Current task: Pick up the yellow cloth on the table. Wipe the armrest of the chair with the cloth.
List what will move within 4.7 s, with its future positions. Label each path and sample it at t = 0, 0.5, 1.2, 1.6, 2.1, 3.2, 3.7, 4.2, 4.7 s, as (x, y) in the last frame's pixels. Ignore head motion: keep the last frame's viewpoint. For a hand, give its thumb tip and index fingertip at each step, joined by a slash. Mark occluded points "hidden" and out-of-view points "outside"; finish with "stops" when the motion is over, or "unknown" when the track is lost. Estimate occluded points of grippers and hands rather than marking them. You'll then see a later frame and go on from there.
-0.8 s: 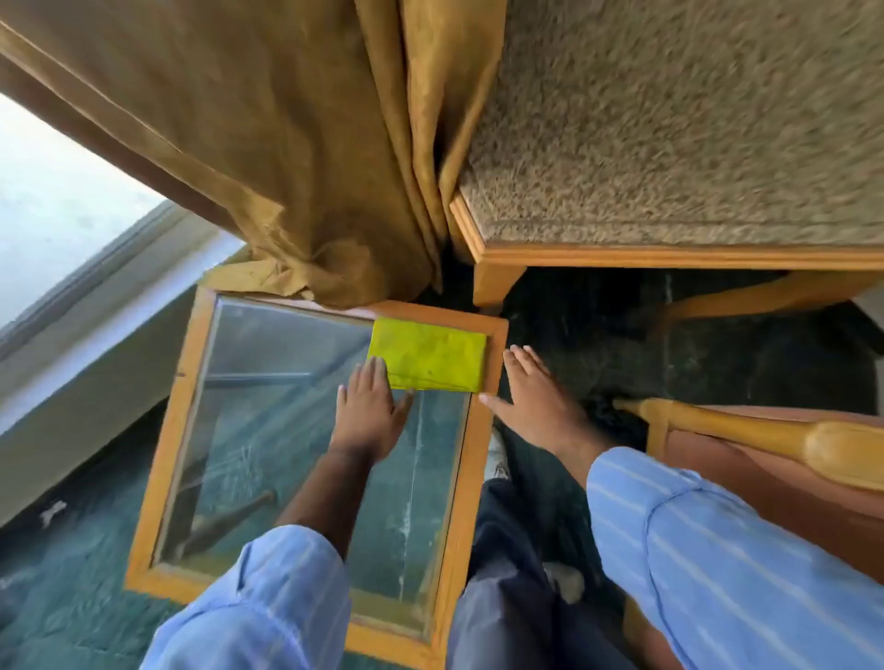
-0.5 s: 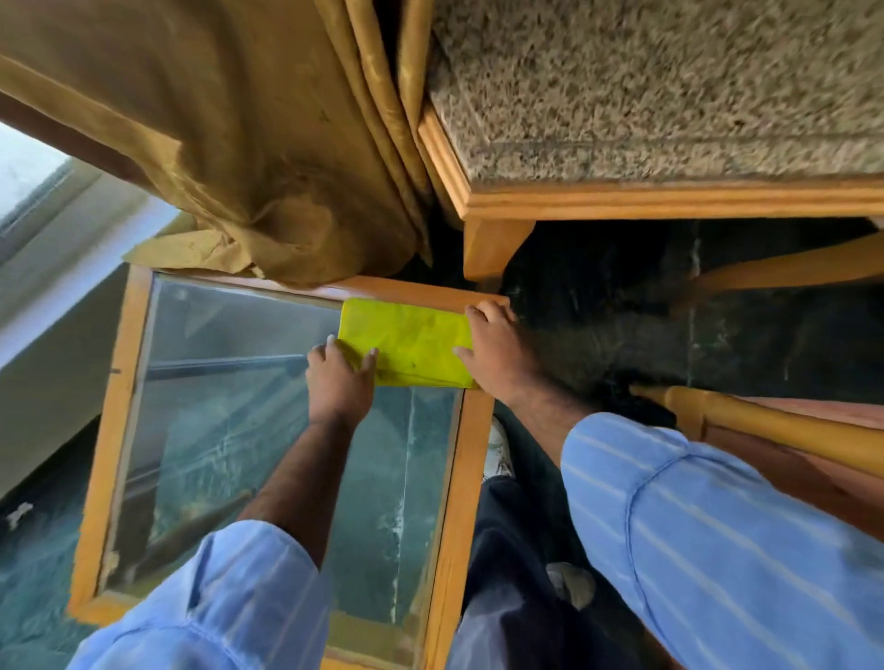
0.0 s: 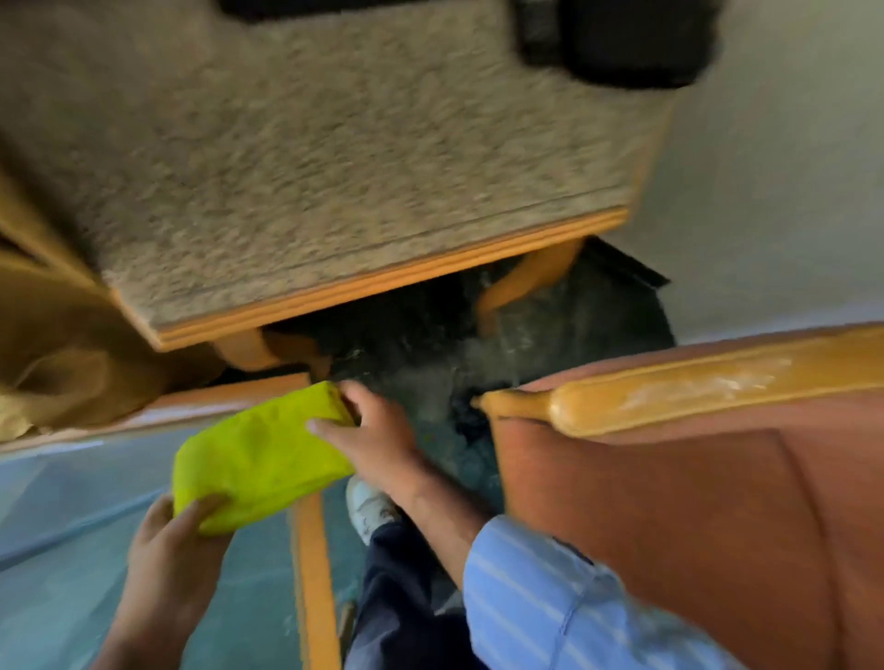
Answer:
folded yellow cloth: (262, 457) (695, 409) (828, 375) (856, 355) (615, 402) (823, 374) (848, 388) outside outside
left hand: (221, 492)/(227, 475) (622, 434)/(620, 406) (778, 419)/(806, 348) (846, 409)/(879, 355) (588, 454)/(623, 408) outside/(839, 294) (863, 291)/(841, 279) outside outside
right hand: (313, 428)/(325, 402) (813, 378)/(825, 345) outside outside outside (770, 386)/(749, 410) (870, 488)/(879, 493) outside outside

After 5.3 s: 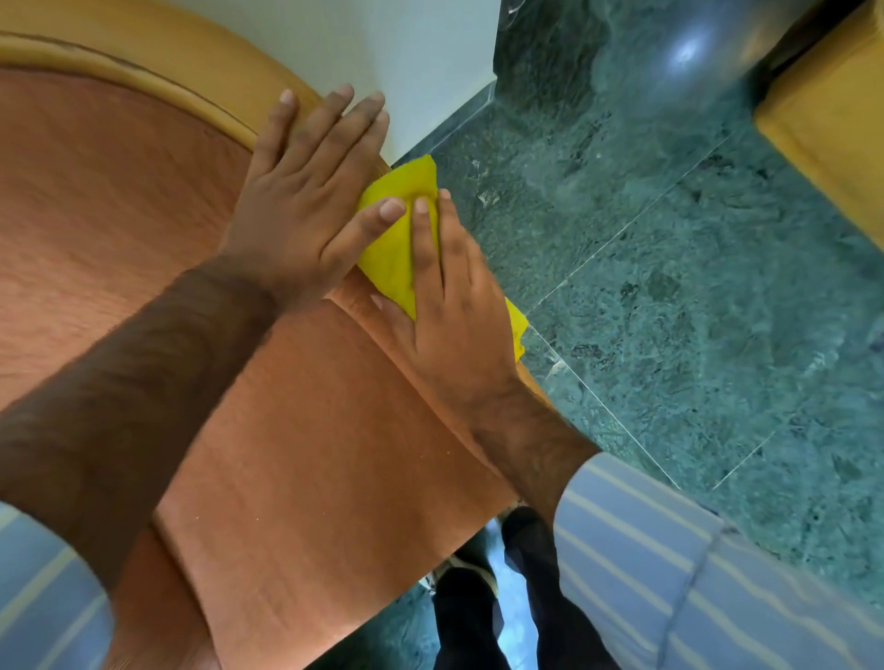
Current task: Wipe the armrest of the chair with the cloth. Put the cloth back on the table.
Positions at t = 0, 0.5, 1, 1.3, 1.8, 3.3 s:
folded yellow cloth: (428, 256) (573, 473) (461, 316) (472, 335) (340, 356) outside
left hand: (394, 199)/(375, 114) (401, 203)/(374, 115) (429, 219)/(375, 130) (434, 277)/(367, 269) (221, 407)/(190, 389) outside
right hand: (381, 289)/(433, 218) (537, 496)/(570, 431) (407, 339)/(469, 265) (512, 364)/(534, 352) (412, 388)/(417, 328) outside

